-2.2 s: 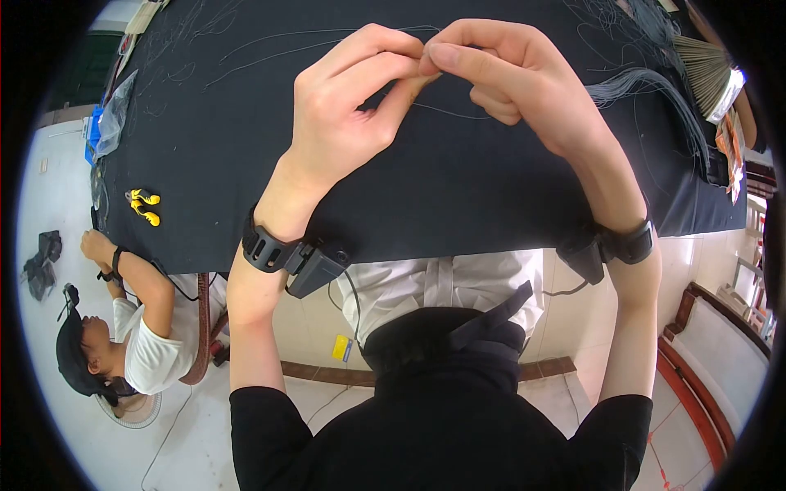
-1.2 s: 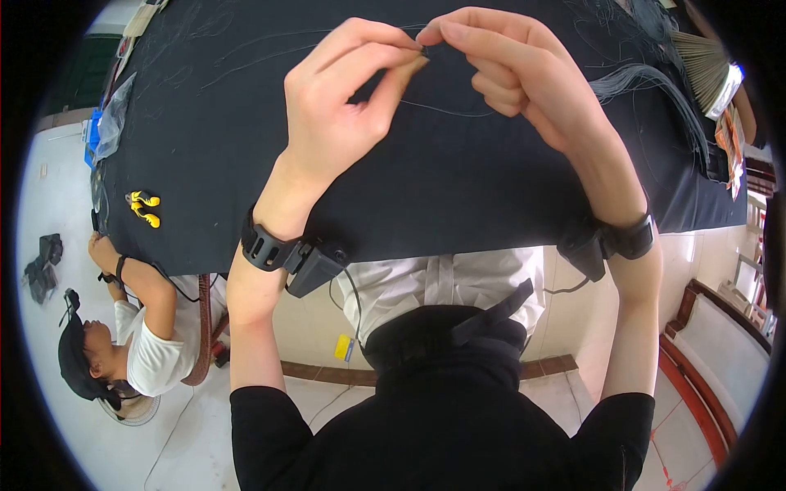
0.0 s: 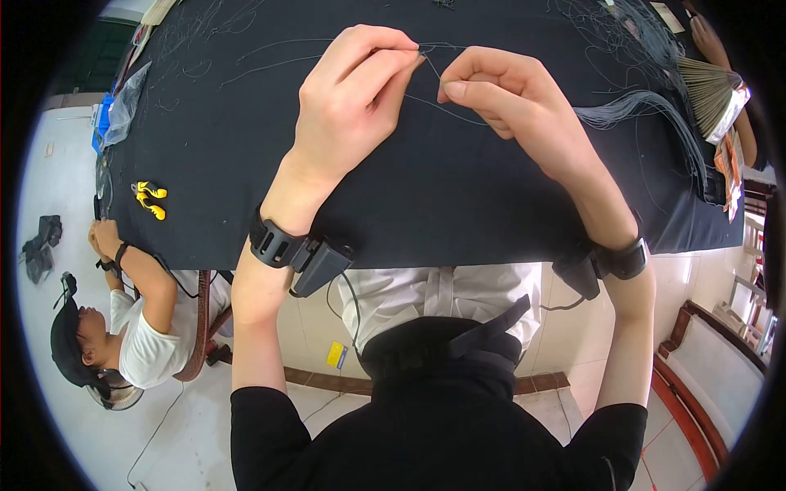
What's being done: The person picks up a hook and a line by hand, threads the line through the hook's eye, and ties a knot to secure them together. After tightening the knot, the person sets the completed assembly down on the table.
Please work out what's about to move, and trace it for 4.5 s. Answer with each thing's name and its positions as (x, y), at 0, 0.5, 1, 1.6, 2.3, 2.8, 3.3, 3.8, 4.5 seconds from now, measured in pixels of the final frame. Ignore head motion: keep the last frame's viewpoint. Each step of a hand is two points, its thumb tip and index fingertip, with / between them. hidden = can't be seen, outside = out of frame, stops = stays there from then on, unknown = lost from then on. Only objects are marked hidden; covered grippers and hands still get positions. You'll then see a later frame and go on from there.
thin gray fishing line: (450, 113) (466, 117) (471, 122) (472, 131) (464, 120) (449, 117) (450, 103) (475, 110) (452, 117)
small dark fishing hook: (421, 50) (453, 85) (463, 91) (465, 94) (451, 77) (412, 43) (409, 43) (451, 86) (420, 51)
left hand: (410, 59)/(417, 50) (440, 89)/(445, 83) (449, 95)/(451, 91) (450, 97)/(452, 93) (440, 85)/(440, 81) (399, 50)/(399, 49) (399, 49)/(398, 47) (434, 91)/(437, 85) (410, 57)/(409, 54)
right hand: (457, 92)/(446, 100) (470, 65)/(452, 78) (478, 55)/(455, 71) (474, 54)/(458, 77) (479, 49)/(470, 72) (463, 80)/(457, 99) (468, 64)/(457, 75) (482, 44)/(469, 57) (450, 91)/(452, 97)

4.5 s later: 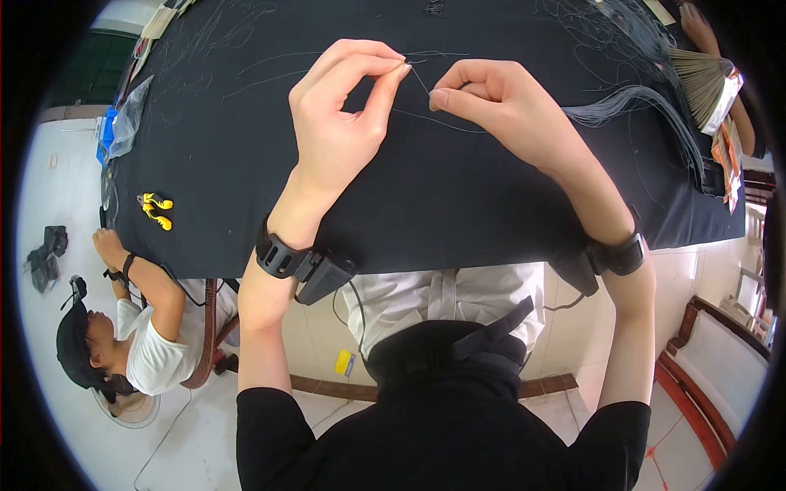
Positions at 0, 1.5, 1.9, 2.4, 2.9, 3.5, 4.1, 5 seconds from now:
thin gray fishing line: (442, 124) (466, 132) (441, 130) (436, 137) (444, 110) (471, 74) (486, 70) (459, 106)
small dark fishing hook: (408, 61) (453, 104) (411, 62) (405, 59) (389, 41) (412, 62) (404, 72) (427, 85)
left hand: (398, 67)/(398, 65) (438, 104)/(440, 105) (400, 73)/(403, 69) (399, 67)/(397, 64) (371, 48)/(381, 44) (396, 62)/(405, 63) (396, 71)/(401, 73) (417, 87)/(419, 86)
right hand: (439, 98)/(442, 104) (471, 58)/(455, 76) (455, 90)/(451, 106) (458, 92)/(455, 109) (500, 30)/(487, 42) (574, 16)/(559, 12) (606, 22)/(597, 15) (487, 49)/(472, 59)

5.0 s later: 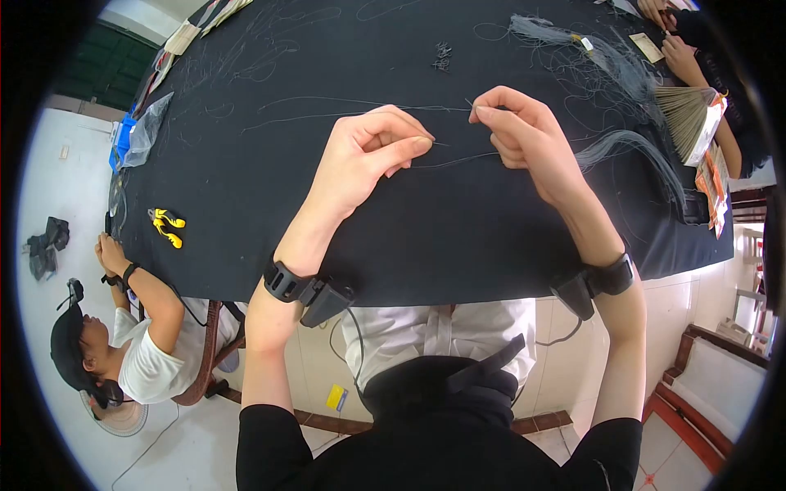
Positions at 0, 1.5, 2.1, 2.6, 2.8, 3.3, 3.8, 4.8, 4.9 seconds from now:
thin gray fishing line: (459, 161) (464, 145) (459, 152) (456, 156) (457, 156) (457, 161) (459, 162) (433, 155) (439, 156)
right hand: (485, 111)/(472, 119) (471, 124)/(460, 126) (459, 142)/(448, 141) (458, 144)/(447, 143) (459, 147)/(448, 146) (459, 144)/(443, 140) (459, 145)/(444, 144) (449, 160)/(450, 164) (455, 153)/(453, 157)

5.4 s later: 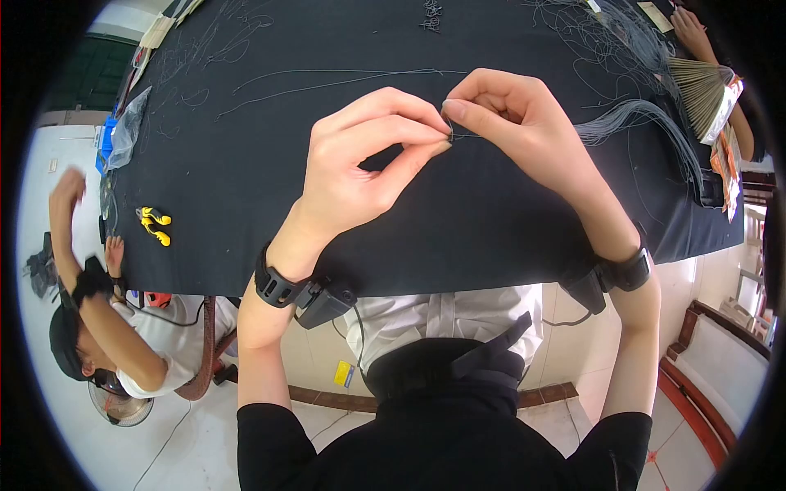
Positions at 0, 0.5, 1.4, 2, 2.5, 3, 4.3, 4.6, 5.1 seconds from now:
thin gray fishing line: (469, 135) (419, 123) (472, 147) (472, 149) (458, 155) (469, 175) (471, 172) (470, 179) (459, 183)
small dark fishing hook: (451, 139) (419, 100) (452, 135) (453, 133) (438, 118) (458, 141) (456, 138) (458, 138) (438, 112)
left hand: (435, 144)/(439, 137) (406, 108)/(412, 100) (439, 139)/(440, 132) (434, 136)/(441, 128) (424, 120)/(431, 118) (441, 145)/(445, 139) (444, 138)/(447, 135) (443, 142)/(446, 138) (424, 119)/(425, 114)
right hand: (455, 109)/(452, 113) (438, 138)/(443, 144) (458, 108)/(453, 126) (449, 118)/(444, 129) (446, 135)/(440, 143) (467, 97)/(464, 122) (462, 106)/(459, 130) (467, 98)/(457, 124) (446, 127)/(439, 149)

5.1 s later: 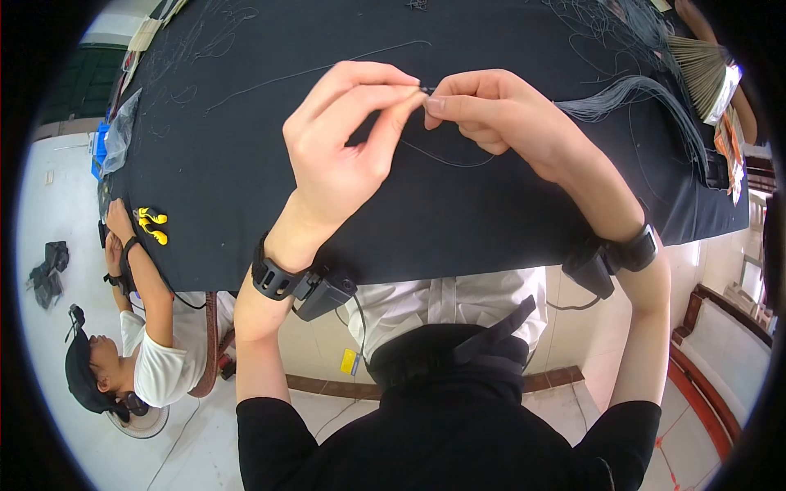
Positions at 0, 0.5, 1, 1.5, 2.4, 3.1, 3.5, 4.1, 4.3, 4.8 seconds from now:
thin gray fishing line: (451, 163) (453, 138) (461, 152) (462, 154) (453, 151) (465, 160) (468, 173) (460, 147) (460, 147) (466, 161)
small dark fishing hook: (424, 88) (414, 84) (436, 107) (443, 110) (410, 80) (445, 111) (450, 119) (411, 81) (416, 85) (437, 107)
left hand: (409, 97)/(409, 91) (399, 91)/(406, 84) (424, 110)/(425, 106) (429, 113)/(431, 109) (398, 86)/(400, 81) (429, 116)/(431, 111) (434, 122)/(436, 116) (401, 87)/(401, 83) (405, 90)/(406, 86) (420, 112)/(424, 106)
right hand: (434, 105)/(429, 128) (447, 94)/(448, 99) (441, 93)/(438, 104) (446, 83)/(440, 98) (443, 95)/(433, 97) (448, 83)/(445, 101) (444, 92)/(435, 116) (451, 85)/(446, 95) (450, 87)/(441, 90) (445, 96)/(440, 103)

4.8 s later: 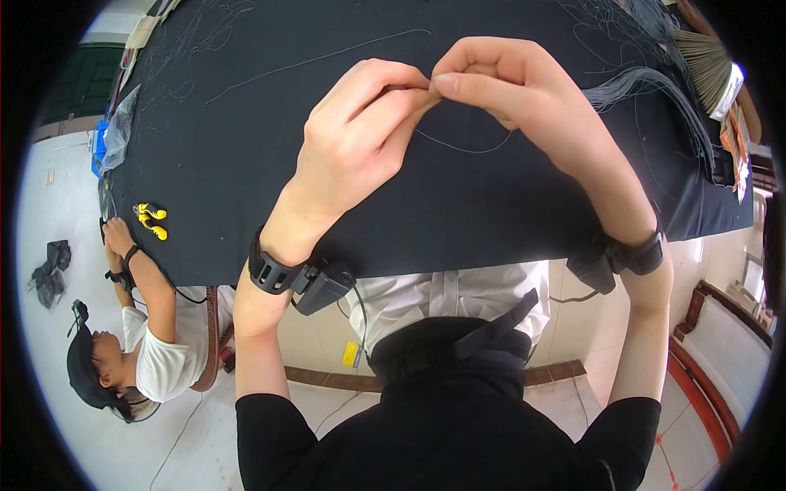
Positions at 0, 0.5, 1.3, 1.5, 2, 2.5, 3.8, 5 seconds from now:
thin gray fishing line: (467, 151) (471, 166) (427, 116) (428, 116) (436, 122) (443, 113) (440, 128) (480, 25)
small dark fishing hook: (436, 95) (447, 106) (385, 50) (395, 56) (418, 68) (426, 74) (414, 65) (404, 67)
left hand: (419, 100)/(422, 94) (428, 114)/(432, 108) (373, 59)/(369, 55) (380, 61)/(380, 58) (404, 76)/(406, 69) (417, 79)/(418, 55) (402, 66)/(412, 64) (387, 65)/(402, 68)
right hand: (444, 83)/(439, 91) (456, 71)/(447, 92) (460, 62)/(441, 84) (459, 46)/(426, 62) (438, 66)/(417, 79) (439, 67)/(428, 77) (465, 41)/(473, 32) outside

